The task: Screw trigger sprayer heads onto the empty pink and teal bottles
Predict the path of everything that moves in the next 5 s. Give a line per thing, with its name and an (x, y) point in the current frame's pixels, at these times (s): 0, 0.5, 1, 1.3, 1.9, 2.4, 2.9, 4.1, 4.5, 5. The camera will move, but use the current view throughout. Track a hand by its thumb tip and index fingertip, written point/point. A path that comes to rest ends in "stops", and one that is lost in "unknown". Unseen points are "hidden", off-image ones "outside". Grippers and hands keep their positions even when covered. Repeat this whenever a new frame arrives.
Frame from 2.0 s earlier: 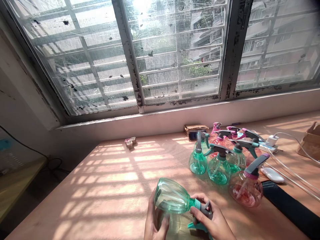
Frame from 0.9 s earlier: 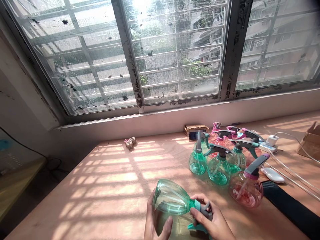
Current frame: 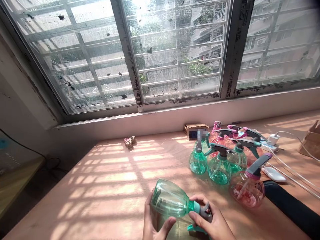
right hand: (190, 211)/(190, 203) (191, 206)/(191, 202) (190, 208)/(189, 204) (192, 206)/(191, 203) stops

